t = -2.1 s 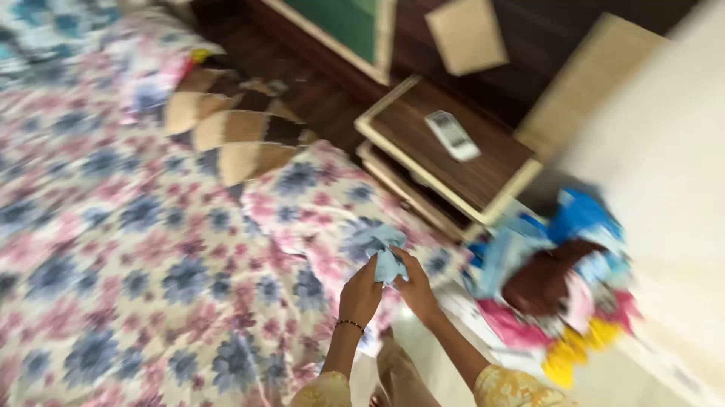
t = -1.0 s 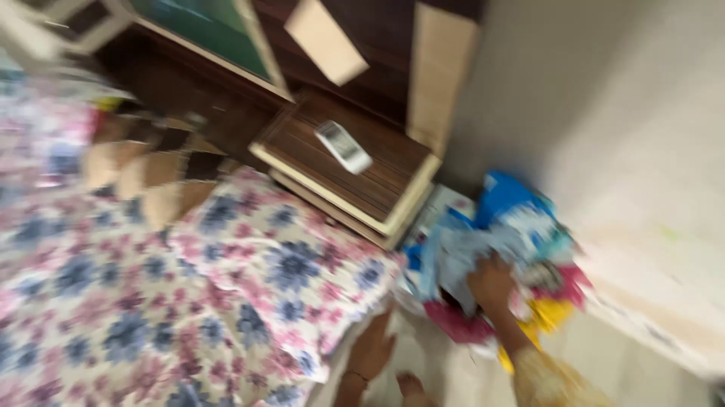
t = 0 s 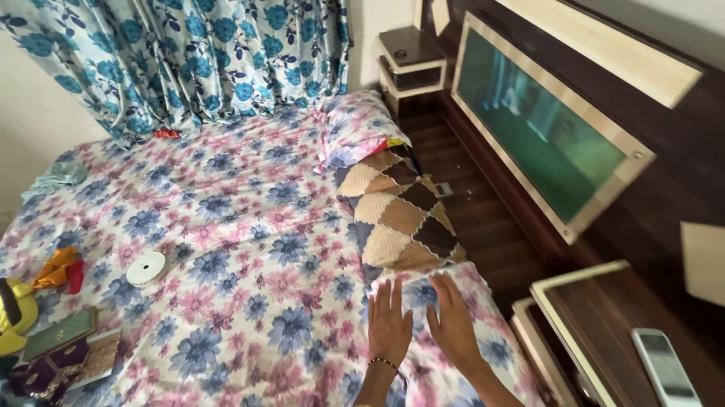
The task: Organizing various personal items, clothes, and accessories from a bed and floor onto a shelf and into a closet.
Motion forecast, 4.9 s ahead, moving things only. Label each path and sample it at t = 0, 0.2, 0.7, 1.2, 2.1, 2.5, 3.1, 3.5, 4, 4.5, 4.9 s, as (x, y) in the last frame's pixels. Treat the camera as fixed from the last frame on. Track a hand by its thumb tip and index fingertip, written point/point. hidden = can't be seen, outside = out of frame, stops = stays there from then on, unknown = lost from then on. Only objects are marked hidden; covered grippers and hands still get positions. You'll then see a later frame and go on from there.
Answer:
floral pillow: (358, 128) (358, 128) (358, 128) (358, 128) (358, 128) (358, 128) (360, 109) (370, 112) (384, 97) (384, 114) (378, 113)
left hand: (409, 312)/(396, 279) (400, 279)/(379, 249) (380, 210)/(370, 180) (379, 178)/(374, 165) (362, 169)/(364, 161) (371, 175)/(366, 158) (363, 161)/(381, 138) (379, 172)/(387, 154) (374, 180)/(387, 161) (381, 176)/(390, 157) (377, 173)/(386, 153)
right hand: (431, 304)/(434, 275) (407, 281)/(408, 253) (395, 208)/(400, 189) (380, 176)/(384, 161) (369, 171)/(366, 148) (376, 176)/(369, 153) (395, 139)/(386, 118) (400, 141)/(394, 124) (416, 104)/(418, 97) (403, 141)/(392, 125) (391, 147)/(387, 123)

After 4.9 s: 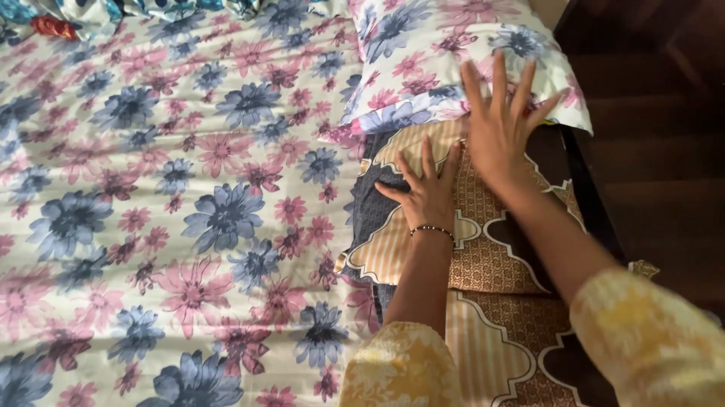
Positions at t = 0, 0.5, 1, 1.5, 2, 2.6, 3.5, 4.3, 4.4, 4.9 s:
floral pillow: (459, 59) (446, 58) (426, 78) (426, 78) (426, 78) (426, 78) (426, 78) hidden hidden hidden
left hand: (432, 189)/(454, 142) (433, 181)/(448, 139) (425, 175)/(432, 137) (417, 265)/(419, 230) outside outside outside outside outside outside
right hand: (465, 126)/(461, 67) (464, 93)/(448, 47) (443, 218)/(443, 186) (426, 231)/(429, 198) outside outside outside outside outside outside

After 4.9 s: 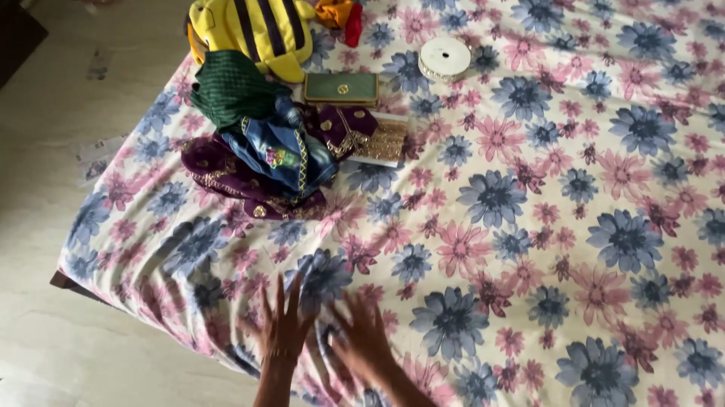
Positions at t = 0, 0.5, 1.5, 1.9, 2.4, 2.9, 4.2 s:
blue embroidered denim garment: (278, 150) (278, 150) (296, 171) (317, 180) (222, 260) (211, 271) (222, 253)
purple cloth with gold pattern: (252, 181) (252, 181) (252, 181) (285, 211) (300, 194) (265, 205) (269, 226)
card of gold lace trim: (382, 140) (382, 140) (382, 140) (382, 140) (382, 140) (382, 140) (375, 197)
left hand: (320, 314)/(297, 277) (322, 270)/(313, 233) (220, 231)/(193, 222) (237, 201)/(220, 204) (169, 232)/(177, 232) (153, 253)/(171, 246) (181, 221)/(197, 218)
right hand: (329, 348)/(327, 306) (360, 241)/(380, 219) (249, 202)/(248, 158) (278, 179)/(262, 154) (175, 230)/(185, 212) (244, 208)/(251, 187) (336, 205)/(335, 207)

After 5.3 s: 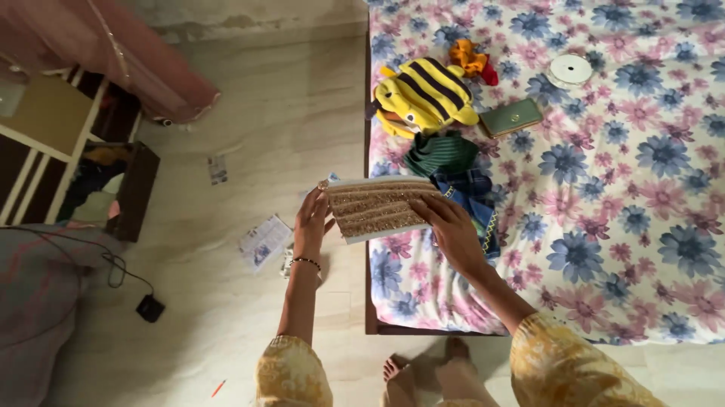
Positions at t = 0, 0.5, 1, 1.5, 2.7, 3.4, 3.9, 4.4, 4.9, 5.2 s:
card of gold lace trim: (383, 208) (349, 181) (284, 150) (253, 129) (312, 5) outside outside outside outside outside
left hand: (322, 197)/(322, 187) (317, 177)/(320, 176) (291, 148)/(296, 146) (274, 116)/(277, 101) outside outside outside outside outside outside
right hand: (430, 220)/(414, 201) (393, 184)/(377, 168) (326, 181)/(309, 149) (286, 133)/(288, 125) (355, 38)/(357, 39) outside outside outside outside outside

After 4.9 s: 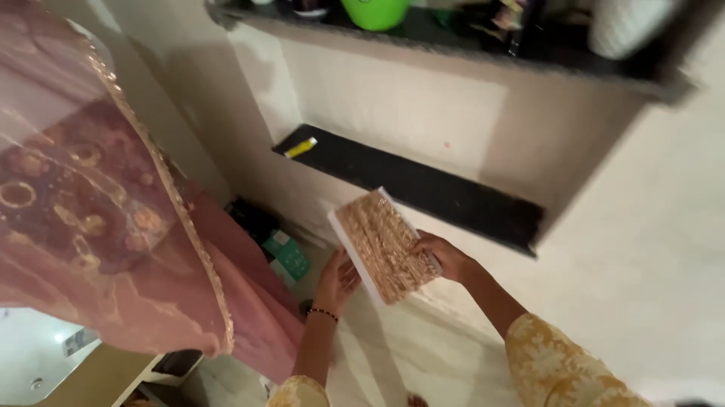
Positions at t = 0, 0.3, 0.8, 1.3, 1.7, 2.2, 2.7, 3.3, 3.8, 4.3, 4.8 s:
card of gold lace trim: (385, 245) (363, 223) (321, 182) (302, 185) (321, 152) (314, 132) (314, 132) (331, 119) hidden hidden hidden
small yellow tube: (300, 147) (300, 147) (300, 147) (328, 185) hidden hidden hidden hidden hidden hidden hidden
left hand: (338, 247)/(351, 251) (339, 221)/(345, 225) (312, 188)/(320, 192) (293, 189)/(301, 197) (323, 171)/(329, 181) (309, 158)/(285, 141) (316, 161)/(313, 144) (410, 188)/(419, 163) (510, 391)/(554, 380) outside outside
right hand: (414, 249)/(401, 234) (392, 221)/(384, 219) (351, 181)/(352, 175) (316, 162)/(313, 154) (340, 147)/(340, 135) (323, 160)/(325, 143) (324, 166)/(326, 145) (419, 201)/(433, 176) outside outside outside

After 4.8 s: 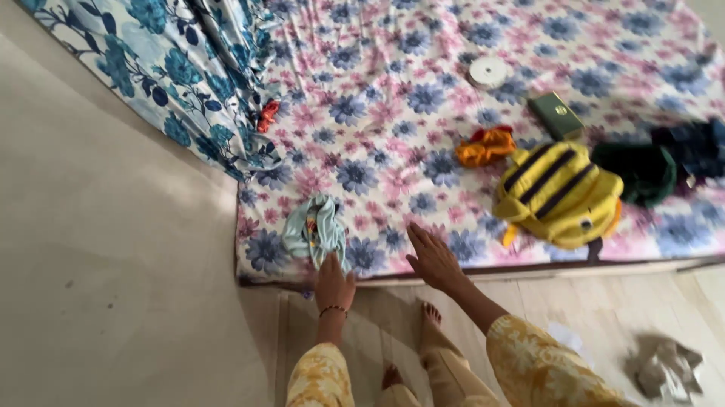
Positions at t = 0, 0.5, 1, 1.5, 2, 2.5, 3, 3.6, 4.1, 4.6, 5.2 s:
light blue printed T-shirt: (316, 230) (322, 229) (363, 205) (426, 154) (426, 140) (432, 151) (435, 163) (419, 112) (435, 132) (428, 122) (437, 132)
left hand: (353, 273)/(333, 254) (357, 255)/(347, 242) (409, 174)/(414, 170) (411, 150)/(410, 138) (446, 102)/(454, 87) (408, 122)/(421, 100) (408, 127)/(395, 122) (458, 74)/(438, 10) (444, 82)/(437, 83) (431, 53)/(422, 64) (447, 149)/(447, 134)
right hand: (409, 259)/(411, 230) (401, 216)/(398, 188) (394, 215)/(395, 207) (448, 104)/(437, 114) (452, 121)/(438, 103) (464, 127)/(448, 117) (464, 106)/(466, 103) (441, 89)/(426, 80) (449, 66)/(434, 64) (448, 119)/(431, 119) (463, 139)/(441, 116)

